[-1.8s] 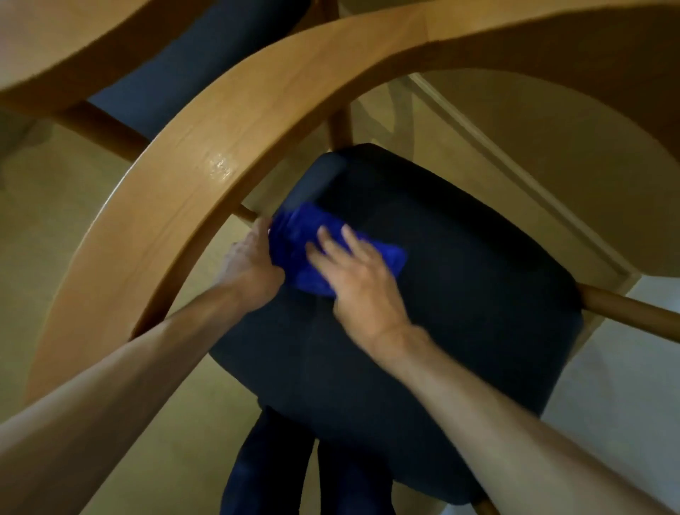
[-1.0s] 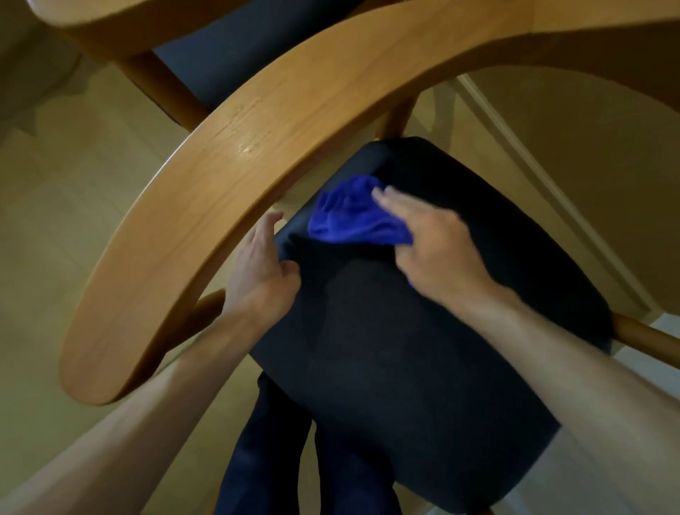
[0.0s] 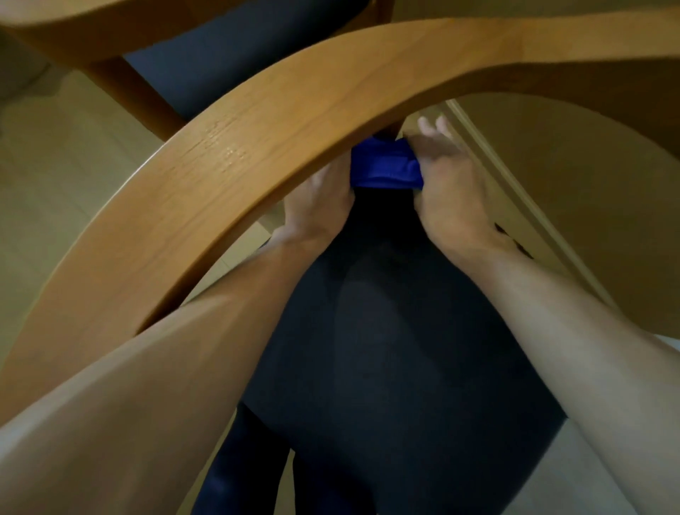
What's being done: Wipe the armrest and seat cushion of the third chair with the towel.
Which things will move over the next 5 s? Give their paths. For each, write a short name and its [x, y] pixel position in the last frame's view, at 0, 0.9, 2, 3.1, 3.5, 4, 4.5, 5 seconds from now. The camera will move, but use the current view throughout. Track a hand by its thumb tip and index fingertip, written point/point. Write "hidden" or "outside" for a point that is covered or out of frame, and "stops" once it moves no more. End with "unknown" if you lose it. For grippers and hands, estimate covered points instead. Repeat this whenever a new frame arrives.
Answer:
blue towel: [385, 166] [378, 179] [377, 329] [537, 272] [450, 387] [574, 307] [542, 402] [511, 453]
left hand: [343, 171]/[344, 150] [332, 188]/[350, 148] [327, 354]/[367, 310] [491, 256]/[548, 239] [384, 389]/[444, 380] [543, 287]/[591, 286] [488, 368]/[551, 373] [468, 440]/[509, 440]
right hand: [436, 173]/[407, 133] [414, 194]/[399, 148] [409, 368]/[391, 306] [555, 314]/[561, 258] [455, 428]/[475, 374] [582, 341]/[600, 295] [547, 439]/[580, 392] [493, 478]/[513, 447]

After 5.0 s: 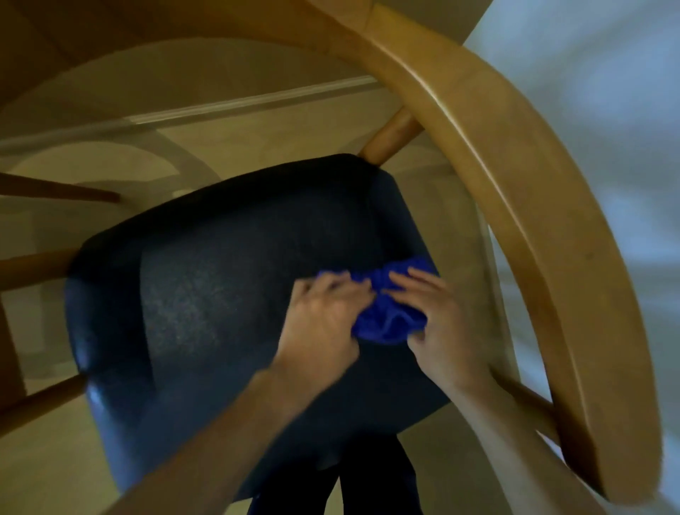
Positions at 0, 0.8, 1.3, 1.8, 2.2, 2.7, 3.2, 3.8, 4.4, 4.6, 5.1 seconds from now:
blue towel: [385, 304] [405, 308] [371, 187] [382, 311] [401, 312] [105, 421] [270, 401] [307, 405] [372, 368] [284, 445] [266, 460]
left hand: [345, 340]/[370, 301] [366, 334]/[396, 307] [330, 203]/[357, 170] [323, 316]/[359, 286] [366, 299]/[398, 289] [108, 388]/[113, 398] [242, 395]/[277, 377] [265, 380]/[289, 337] [242, 427]/[266, 385] [233, 430]/[256, 388] [215, 451]/[238, 410]
right hand: [398, 330]/[386, 295] [418, 330]/[423, 292] [403, 216]/[397, 174] [408, 341]/[406, 287] [410, 348]/[423, 284] [103, 454]/[125, 396] [281, 424]/[294, 359] [313, 452]/[308, 394] [362, 418]/[378, 369] [304, 490]/[301, 433] outside/[267, 461]

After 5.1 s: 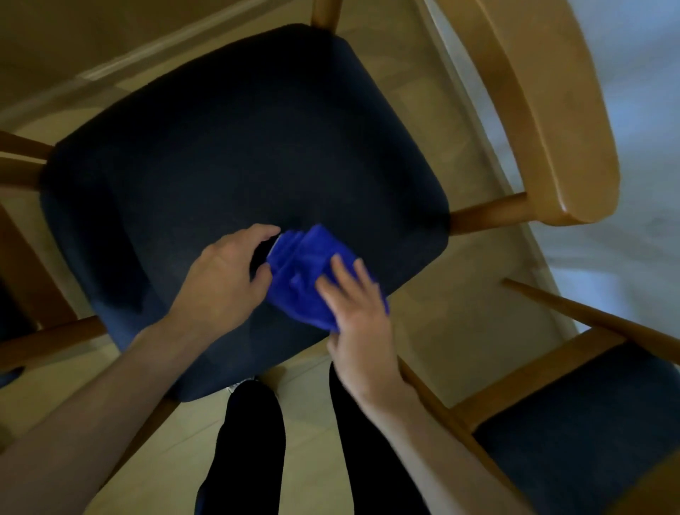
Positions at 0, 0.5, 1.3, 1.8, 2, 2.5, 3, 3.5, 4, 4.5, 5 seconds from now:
blue towel: [317, 276] [399, 249] [301, 310] [320, 258] [266, 312] [249, 301] [301, 246] [203, 368] [328, 283] [139, 365] [215, 438]
left hand: [268, 265]/[278, 227] [281, 279]/[293, 244] [268, 295]/[278, 248] [242, 288]/[250, 246] [228, 297]/[238, 258] [191, 349]/[192, 313] [199, 395]/[194, 361] [189, 451]/[189, 420] [191, 436]/[186, 404] [153, 468]/[148, 439] [122, 463]/[126, 464]
right hand: [332, 328]/[318, 273] [397, 307]/[407, 256] [323, 352]/[311, 301] [331, 314]/[324, 258] [299, 346]/[276, 298] [275, 353]/[248, 297] [297, 285]/[305, 231] [229, 396]/[196, 353] [328, 321]/[329, 273] [168, 375]/[141, 327] [244, 439]/[193, 435]

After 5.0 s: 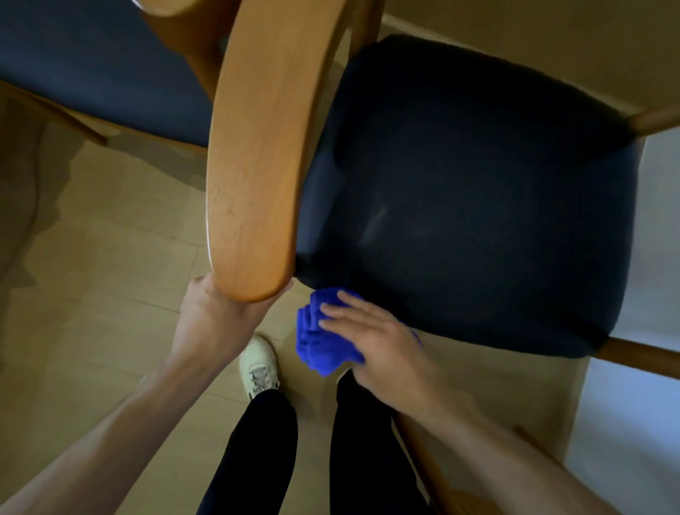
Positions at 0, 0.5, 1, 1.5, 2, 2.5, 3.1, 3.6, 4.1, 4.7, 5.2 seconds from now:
blue towel: [331, 331] [344, 217] [357, 149] [353, 223] [376, 284] [349, 227] [367, 122] [420, 173] [475, 329] [659, 232] [651, 224]
left hand: [291, 281]/[252, 285] [289, 284]/[243, 310] [314, 326]/[299, 283] [305, 329]/[292, 278] [301, 317]/[295, 272] [295, 332]/[290, 281] [332, 304]/[322, 257] [338, 307]/[339, 264] [421, 290]/[432, 242] [552, 259]/[577, 214] [497, 232]/[507, 183]
right hand: [352, 353]/[317, 312] [347, 242]/[306, 205] [319, 164]/[292, 144] [390, 229]/[346, 205] [398, 311]/[347, 296] [306, 252]/[285, 250] [386, 157]/[369, 114] [467, 198]/[439, 152] [495, 351]/[465, 308] [631, 229]/[673, 223] [641, 233]/[657, 207]

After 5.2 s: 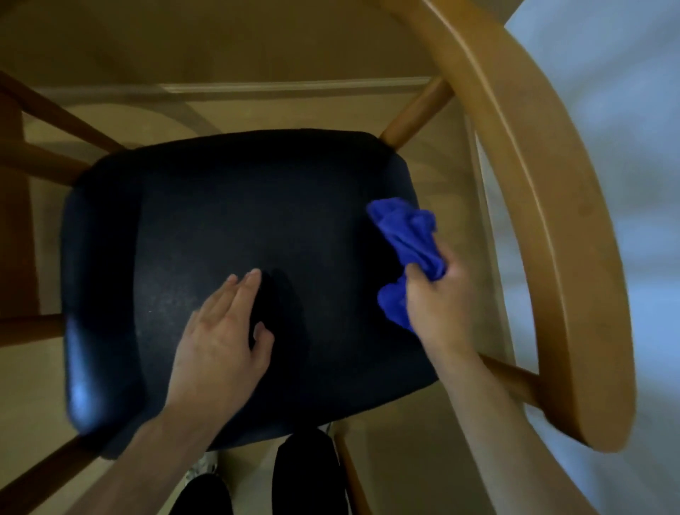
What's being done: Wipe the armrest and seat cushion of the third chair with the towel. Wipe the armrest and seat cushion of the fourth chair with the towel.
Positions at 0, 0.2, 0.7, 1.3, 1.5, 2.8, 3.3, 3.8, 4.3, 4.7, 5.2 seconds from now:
blue towel: [408, 253] [342, 256] hidden outside outside [221, 187] outside hidden outside outside outside
wooden armchair with dark cushion: [244, 281] [244, 281] [244, 281] [244, 281] [267, 293] [447, 170] [396, 173] stops
left hand: [262, 330]/[253, 275] [235, 334]/[219, 271] outside outside outside [150, 132]/[143, 152] unknown
right hand: [405, 264]/[405, 236] [340, 280]/[338, 245] unknown

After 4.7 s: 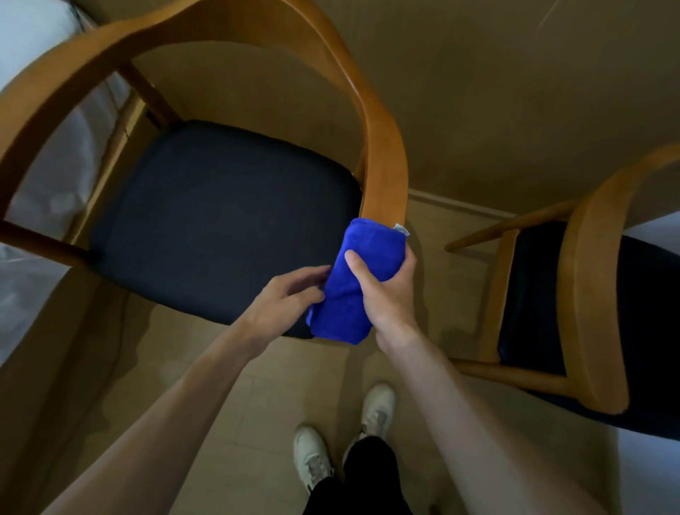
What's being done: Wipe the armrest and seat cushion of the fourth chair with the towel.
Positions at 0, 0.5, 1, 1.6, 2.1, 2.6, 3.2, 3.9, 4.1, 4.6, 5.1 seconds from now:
blue towel: [356, 279] [361, 281] [435, 373] [444, 257] [437, 424] [452, 287] [415, 201] [455, 318] [442, 374] [432, 209] [415, 208]
wooden armchair with dark cushion: [228, 223] [231, 225] [270, 287] [274, 291] stops
left hand: [325, 290]/[336, 270] [354, 288]/[344, 282] [437, 389]/[414, 371] [446, 267]/[425, 267] [432, 461]/[403, 415] [453, 303]/[435, 288] [365, 286]/[366, 269] [392, 280]/[388, 256] [406, 300]/[403, 278] [378, 277]/[376, 259] [360, 235]/[356, 222]
right hand: [347, 251]/[392, 232] [351, 253]/[388, 233] [425, 348]/[456, 312] [426, 229]/[453, 210] [424, 399]/[461, 371] [434, 256]/[472, 234] [402, 214]/[439, 183] [411, 347]/[496, 317] [389, 403]/[481, 379] [407, 230]/[461, 203] [406, 209]/[446, 196]

